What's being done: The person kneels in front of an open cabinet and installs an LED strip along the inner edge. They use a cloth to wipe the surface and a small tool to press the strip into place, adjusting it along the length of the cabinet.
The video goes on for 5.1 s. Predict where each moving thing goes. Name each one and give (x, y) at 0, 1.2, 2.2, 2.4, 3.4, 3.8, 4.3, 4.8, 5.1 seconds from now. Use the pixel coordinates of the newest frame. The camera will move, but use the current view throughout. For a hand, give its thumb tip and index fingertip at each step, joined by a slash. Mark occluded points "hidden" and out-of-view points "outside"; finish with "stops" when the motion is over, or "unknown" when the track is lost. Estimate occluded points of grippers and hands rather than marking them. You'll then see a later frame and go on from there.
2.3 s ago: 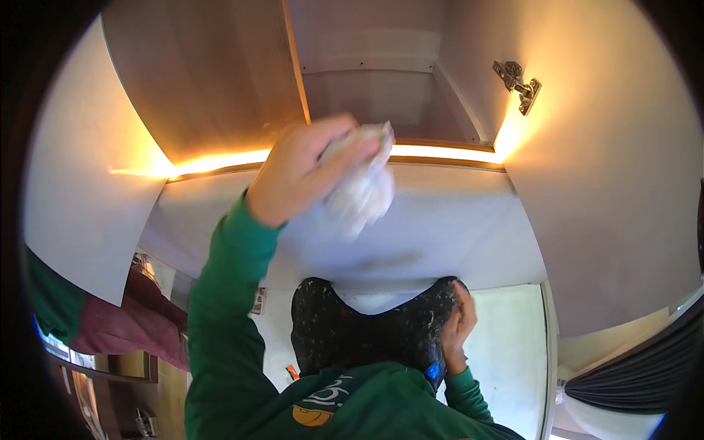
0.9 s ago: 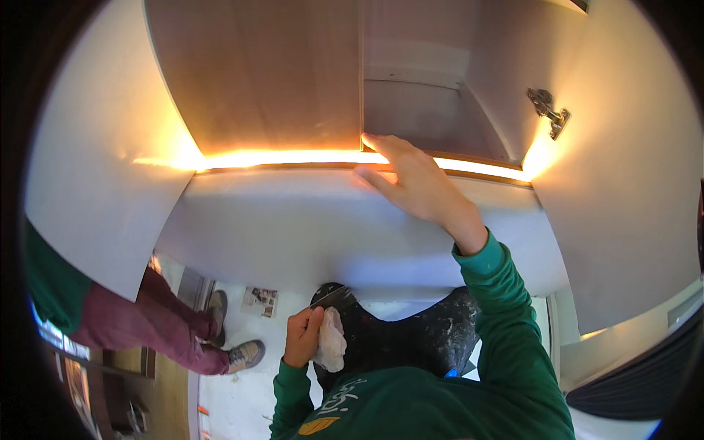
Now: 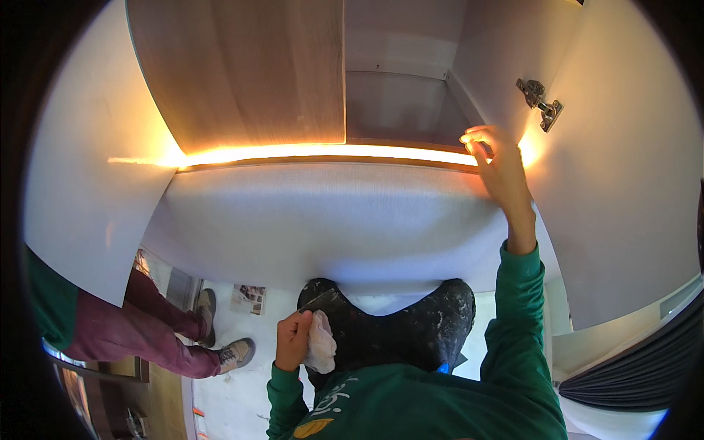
right hand: (467, 146)/(467, 141) (474, 153)/(466, 147) (456, 160)/(449, 147) (427, 161)/(427, 141) (372, 141)/(366, 138) (371, 136)/(365, 134) (373, 137)/(365, 135) (372, 138)/(364, 137) (376, 134)/(370, 131)

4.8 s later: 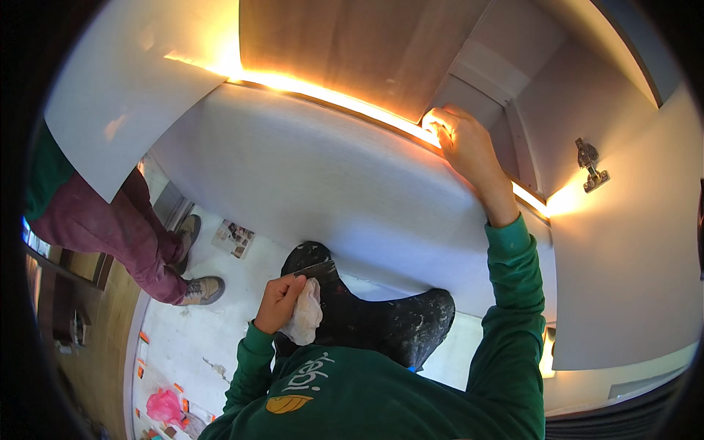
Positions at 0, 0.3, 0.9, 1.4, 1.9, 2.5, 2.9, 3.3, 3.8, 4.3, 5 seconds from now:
white cloth: (306, 313) (305, 313) (307, 308) (312, 311) (308, 311) (302, 310) (365, 321) (390, 282) (431, 301) (459, 314) (546, 181)
small dark flat scraper: (315, 272) (313, 270) (320, 269) (325, 270) (319, 269) (312, 268) (394, 289) (407, 306) (422, 312) (462, 323) (358, 77)
left hand: (303, 278)/(306, 294) (302, 278)/(303, 294) (305, 275)/(302, 293) (310, 276)/(310, 293) (304, 277)/(302, 295) (301, 275)/(302, 292) (377, 290)/(369, 303) (382, 271)/(390, 256) (480, 116)/(488, 65) (474, 314)/(489, 293) (351, 80)/(350, 76)
right hand: (439, 131)/(432, 126) (446, 128)/(439, 123) (480, 191)/(504, 169) (454, 173)/(474, 149) (440, 161)/(449, 137) (477, 200)/(490, 182) (392, 294)/(394, 282) (408, 305)/(406, 285) (422, 314)/(421, 308) (451, 324)/(454, 317) (553, 189)/(563, 155)

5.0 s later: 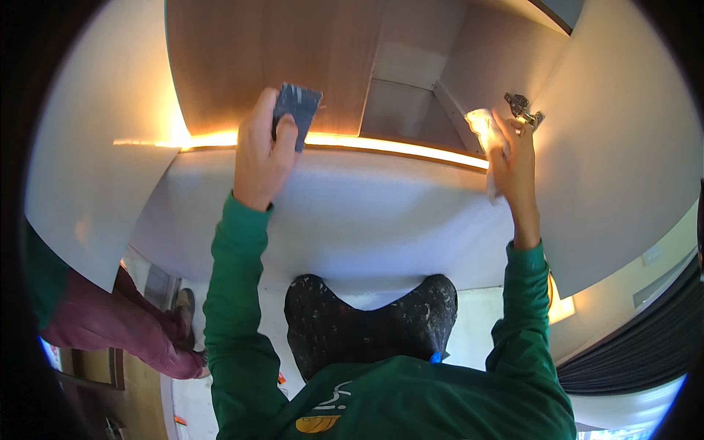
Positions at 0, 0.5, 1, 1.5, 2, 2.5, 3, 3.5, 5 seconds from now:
white cloth: (487, 143) (474, 121) hidden hidden hidden hidden (486, 146) (444, 311) (352, 286)
small dark flat scraper: (296, 114) (297, 126) (277, 153) (274, 157) (271, 156) (277, 150) (288, 137) (295, 126) (297, 132)
left hand: (291, 118)/(289, 116) (289, 133)/(285, 131) (272, 152)/(269, 140) (279, 140)/(268, 160) (282, 146)/(270, 150) (277, 145)/(270, 142) (283, 139)/(283, 136) (288, 136)/(291, 128) (288, 144)/(284, 134)
right hand: (497, 147)/(494, 114) (470, 122)/(477, 118) (445, 89)/(445, 86) (427, 72)/(427, 67) (387, 57)/(385, 46) (441, 101)/(443, 98) (476, 125)/(473, 123) (433, 296)/(423, 298) (346, 278)/(330, 287)

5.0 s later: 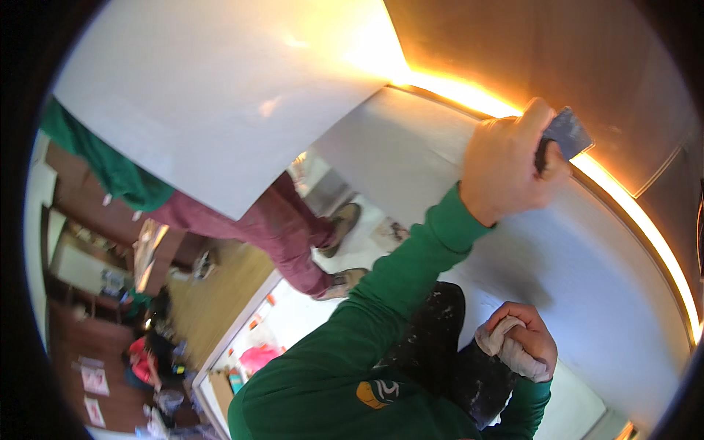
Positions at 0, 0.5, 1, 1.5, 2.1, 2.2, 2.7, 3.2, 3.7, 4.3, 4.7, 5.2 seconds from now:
white cloth: (509, 346) (452, 305) (380, 336) (389, 368) (443, 387) (453, 390) (511, 403) (648, 306) (613, 278) (558, 273) (527, 289) (383, 86)
small dark flat scraper: (564, 137) (571, 131) hidden hidden (557, 102) (556, 102) (544, 107) (540, 111) (512, 126) (576, 239) (576, 246) (587, 323)
right hand: (511, 335)/(491, 329) (427, 298)/(418, 301) (372, 333)/(368, 343) (383, 365)/(379, 374) (432, 376)/(431, 375) (443, 387)/(443, 385) (486, 413)/(492, 400) (588, 336)/(582, 327) (621, 254)/(624, 248) (586, 172)/(567, 173) (588, 227)/(588, 209) (592, 304)/(603, 303)

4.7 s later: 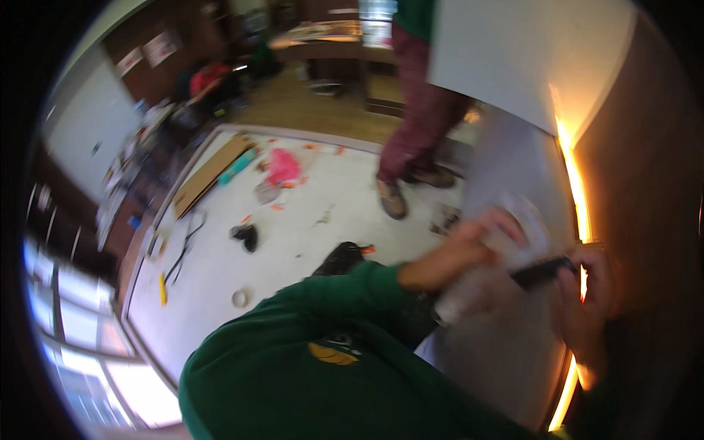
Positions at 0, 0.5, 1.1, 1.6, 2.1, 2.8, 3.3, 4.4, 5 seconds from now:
white cloth: (500, 258) (552, 133) (618, 277) (624, 265) hidden hidden hidden outside (531, 163)
small dark flat scraper: (542, 272) (505, 311) (495, 323) (489, 325) (503, 322) (474, 354) (477, 340) (482, 330) (515, 324)
brown wooden cabinet door: (638, 159) (638, 159) (638, 159) (638, 159) (638, 159) (638, 246) (585, 149) (553, 109) (634, 177)
left hand: (499, 259)/(513, 232) (569, 128)/(553, 104) (608, 280)/(626, 256) (611, 260)/(634, 250) unknown
right hand: (557, 270)/(566, 264) (516, 312)/(525, 309) (502, 325)/(508, 321) (499, 329)/(507, 324) (517, 322)/(523, 321) (488, 364)/(498, 363) (492, 345)/(507, 348) (498, 340)/(507, 336) (527, 320)/(529, 324)

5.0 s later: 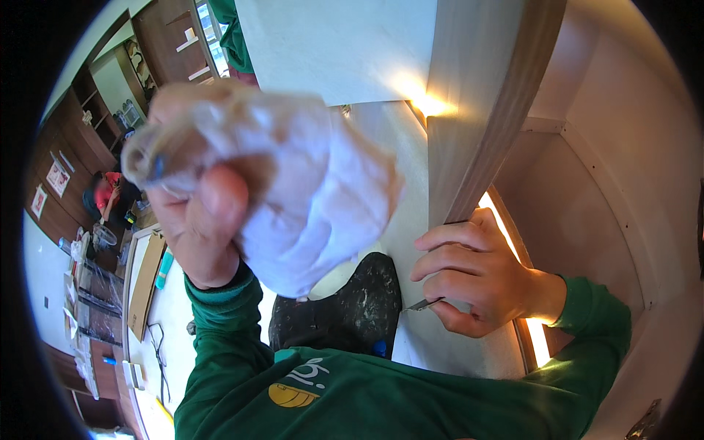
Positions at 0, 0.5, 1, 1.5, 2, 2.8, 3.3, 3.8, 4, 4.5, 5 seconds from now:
white cloth: (286, 181) (306, 352) (296, 329) (348, 310) (354, 294) (355, 266) (326, 252) (333, 242) (329, 231) (367, 231) (348, 224)
small dark flat scraper: (425, 304) (394, 311) (336, 275) (344, 248) (352, 241) (449, 228) hidden hidden hidden (504, 119) (474, 102)
brown wooden cabinet door: (489, 93) (410, 109) (360, 85) (363, 89) (358, 82) (442, 58) (382, 74) (404, 78) (391, 77) (411, 76) (351, 95)
left hand: (187, 205)/(198, 109) (299, 374)/(303, 340) (245, 329)/(277, 305) (341, 335)/(333, 299) (382, 302)/(365, 273) (411, 281)/(426, 254) (390, 260)/(401, 215) (385, 256)/(392, 224) (371, 245)/(377, 218) (374, 223)/(354, 174) (360, 220)/(336, 187)
right hand: (437, 294)/(438, 297) (408, 298)/(411, 300) (348, 268)/(338, 256) (351, 257)/(343, 241) (352, 261)/(349, 243) (443, 240)/(436, 208) (476, 189)/(476, 164) (491, 191)/(499, 162) (485, 174)/(484, 155) (501, 115)/(502, 107) (469, 102)/(475, 98)

